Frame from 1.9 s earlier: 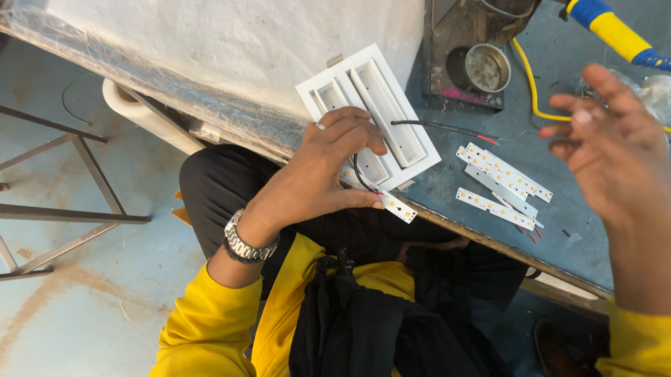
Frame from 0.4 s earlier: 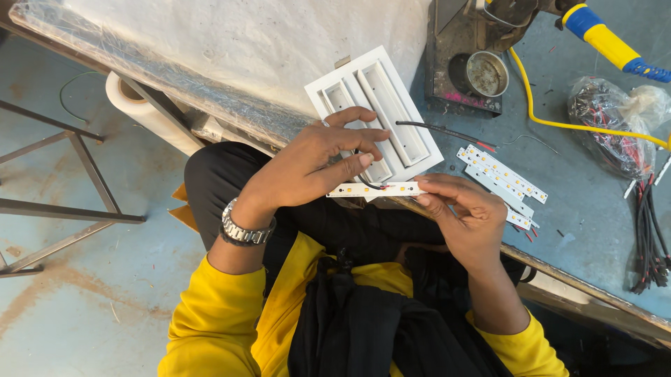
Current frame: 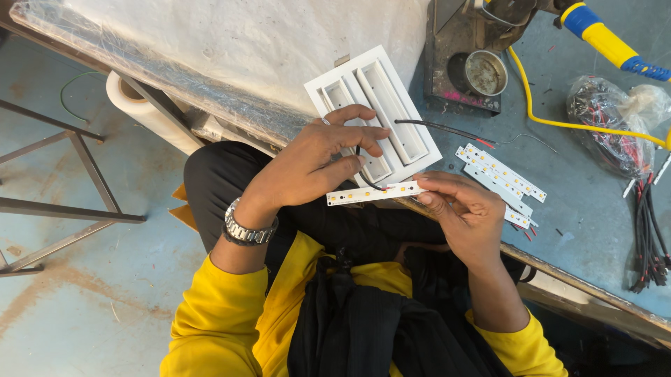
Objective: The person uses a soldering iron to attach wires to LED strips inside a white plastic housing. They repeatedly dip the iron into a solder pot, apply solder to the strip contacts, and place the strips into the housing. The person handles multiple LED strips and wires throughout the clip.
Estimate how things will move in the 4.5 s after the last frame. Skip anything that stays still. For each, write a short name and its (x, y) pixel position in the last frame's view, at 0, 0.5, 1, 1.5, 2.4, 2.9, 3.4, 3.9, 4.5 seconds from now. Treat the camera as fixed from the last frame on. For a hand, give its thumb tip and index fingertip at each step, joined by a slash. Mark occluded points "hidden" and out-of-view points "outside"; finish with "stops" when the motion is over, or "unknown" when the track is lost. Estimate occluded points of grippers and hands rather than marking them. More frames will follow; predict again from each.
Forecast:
white LED strip: (375, 193) (376, 195) (376, 197) (377, 200) (408, 212) (432, 179) (379, 180) (375, 179) (369, 182)
black cable with red lead: (363, 176) (364, 177) (364, 177) (366, 177) (386, 180) (367, 164) (349, 148) (345, 150) (342, 151)
left hand: (354, 167)/(373, 157) (352, 168)/(370, 161) (352, 170)/(368, 162) (352, 169)/(368, 162) (407, 202)/(431, 177) (414, 199)/(398, 195) (373, 190)/(368, 181) (373, 188)/(368, 180) (365, 192)/(361, 184)
right hand: (424, 195)/(423, 179) (425, 194)/(422, 179) (426, 194)/(422, 179) (428, 191)/(424, 177) (433, 165)/(416, 166) (465, 189)/(483, 150) (405, 180)/(410, 159) (405, 180)/(405, 159) (403, 180)/(401, 161)

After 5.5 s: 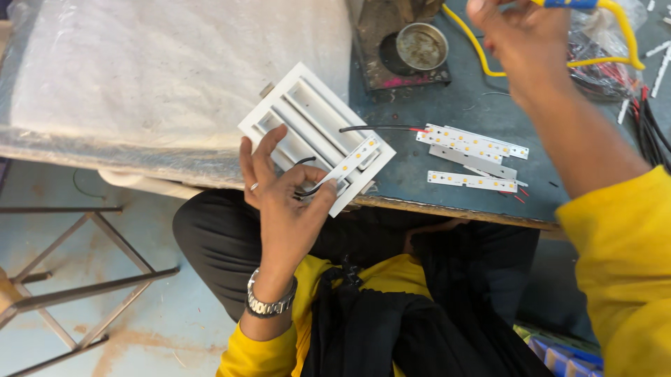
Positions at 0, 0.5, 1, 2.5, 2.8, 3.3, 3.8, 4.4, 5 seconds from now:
white LED strip: (338, 175) (341, 172) (341, 174) (350, 165) (352, 160) stops
yellow and blue soldering iron: (529, 1) hidden hidden (579, 242) (564, 207) (487, 187) (484, 188) (495, 188) (484, 195)
black cable with red lead: (300, 163) (302, 161) (301, 162) (311, 153) (318, 177) stops
left hand: (332, 189)/(326, 186) (336, 188)/(329, 185) (335, 191)/(328, 187) (344, 183)/(335, 179) (349, 179)/(341, 174) stops
right hand: (477, 11)/(490, 7) outside (593, 15)/(597, 1) (542, 251)/(566, 241) (569, 198)/(579, 192) (501, 184)/(501, 166) (488, 187)/(489, 169) (498, 187)/(500, 166) (480, 193)/(479, 170)

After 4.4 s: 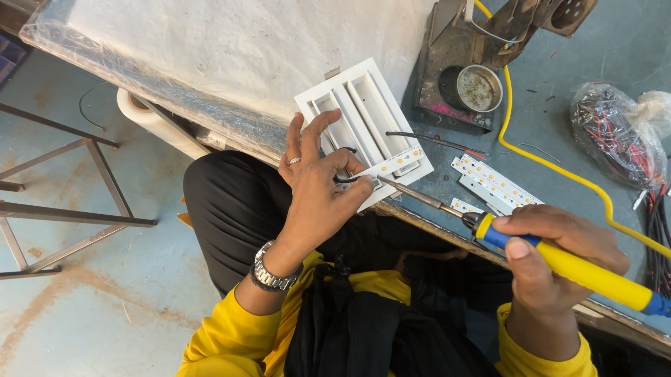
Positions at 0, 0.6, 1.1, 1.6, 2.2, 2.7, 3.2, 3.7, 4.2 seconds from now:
white LED strip: (375, 173) (374, 171) (374, 169) (372, 171) (371, 172) (365, 182) (344, 210) hidden hidden
yellow and blue soldering iron: (518, 241) (506, 245) (520, 244) (504, 245) (597, 225) outside (577, 66) stops
black cable with red lead: (433, 139) (433, 139) (433, 139) (433, 139) (433, 139) (433, 139) (433, 139) (433, 139) (433, 178)
black cable with red lead: (340, 179) (339, 180) (340, 180) (338, 180) (337, 180) (327, 189) (321, 183) hidden hidden
left hand: (367, 189)/(359, 184) (365, 186)/(358, 183) (364, 186)/(357, 183) (365, 187)/(357, 182) (365, 188)/(356, 181) (355, 193)/(348, 191) (345, 220)/(306, 153) (354, 191)/(357, 169) (423, 181)/(435, 164)
right hand: (511, 241)/(516, 222) (494, 241)/(496, 219) (508, 241)/(511, 224) (491, 240)/(495, 221) (620, 224)/(602, 214) outside/(658, 74) (517, 114)/(512, 96) (548, 151)/(525, 141) (503, 194)/(507, 170)

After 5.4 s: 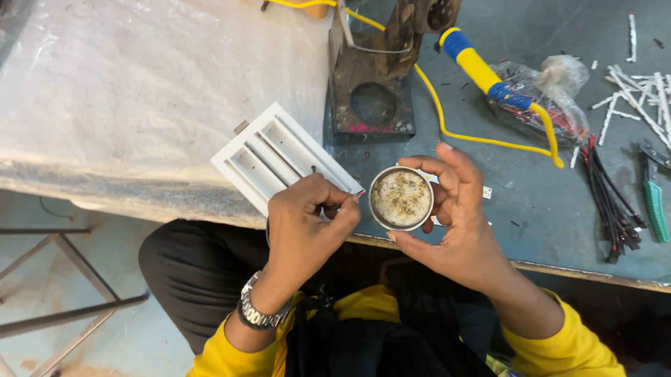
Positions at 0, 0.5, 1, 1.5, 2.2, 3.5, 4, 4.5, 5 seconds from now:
small round metal tin: (401, 198) (394, 210) (392, 211) (392, 213) (392, 210) (406, 123) (404, 133) (395, 100) (385, 101)
black cable with red lead: (331, 204) (332, 208) (330, 208) (332, 207) (332, 206) (327, 199) (325, 200) (320, 185) (339, 182)
left hand: (352, 201)/(343, 207) (359, 205)/(348, 209) (357, 204)/(345, 208) (358, 202)/(346, 208) (355, 201)/(346, 206) (353, 196)/(349, 193) (348, 195)/(344, 193) (341, 185)/(333, 171) (342, 181)/(342, 171)
right hand: (395, 235)/(443, 146) (388, 246)/(434, 174) (386, 246)/(425, 180) (385, 247)/(423, 186) (385, 244)/(424, 176) (400, 158)/(438, 61) (401, 169)/(432, 74) (388, 128)/(414, 49) (378, 126)/(408, 58)

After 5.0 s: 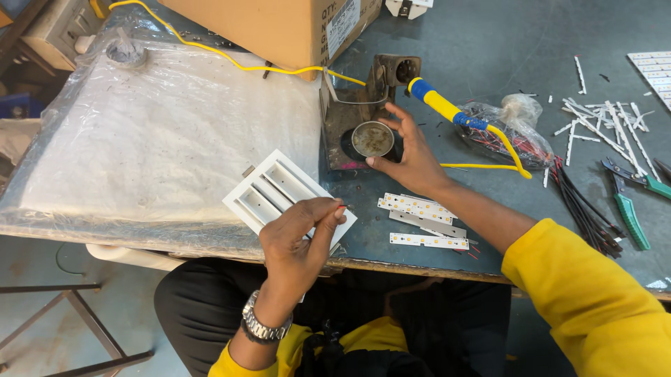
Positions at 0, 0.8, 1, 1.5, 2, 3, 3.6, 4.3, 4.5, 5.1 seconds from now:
white LED strip: (429, 241) (429, 241) (429, 241) (428, 255) (437, 248) (323, 233) (324, 232) (326, 235) stops
black cable with red lead: (335, 210) (313, 224) (310, 225) (319, 226) (291, 213) (294, 220) stops
left hand: (338, 209)/(337, 200) (321, 249)/(317, 243) (315, 254)/(316, 251) (334, 259)/(336, 253) (302, 246)/(301, 240) (315, 255)/(311, 248) (314, 251)/(311, 247) (310, 254)/(310, 249) stops
right hand: (369, 163)/(389, 104) (435, 240)/(437, 224) (432, 237)/(433, 223) (448, 262)/(438, 246) (455, 253)/(448, 235) (348, 232)/(334, 214) (341, 239)/(326, 218) (424, 196)/(432, 140) (454, 147)/(478, 109) (435, 95)/(438, 79)

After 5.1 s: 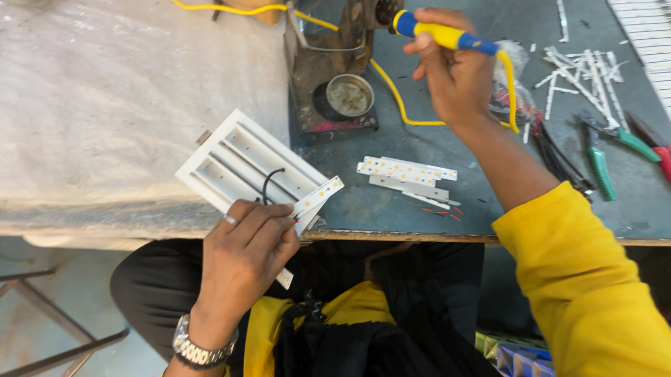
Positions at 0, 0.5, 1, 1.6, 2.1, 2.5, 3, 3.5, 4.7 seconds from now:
yellow and blue soldering iron: (418, 28) (563, 161) (545, 181) (474, 211) (557, 204) (529, 215) (458, 217) (442, 217) (491, 199)
black cable with red lead: (264, 191) (267, 183) (269, 183) (271, 184) (272, 184) (274, 182) (278, 180) (282, 176) (271, 181)
left hand: (289, 225)/(288, 222) (292, 222)/(290, 215) (297, 224)/(290, 217) (297, 222)/(291, 217) (298, 220)/(291, 218) (301, 222)/(292, 215) (305, 228)/(291, 221) (300, 227)/(289, 225) (293, 218)/(288, 220)
right hand: (421, 37)/(423, 17) (601, 153)/(576, 159) (584, 175)/(555, 174) (499, 210)/(486, 202) (602, 207)/(575, 203) (565, 216)/(546, 213) (492, 211)/(482, 198) (467, 216)/(456, 203) (522, 204)/(506, 193)

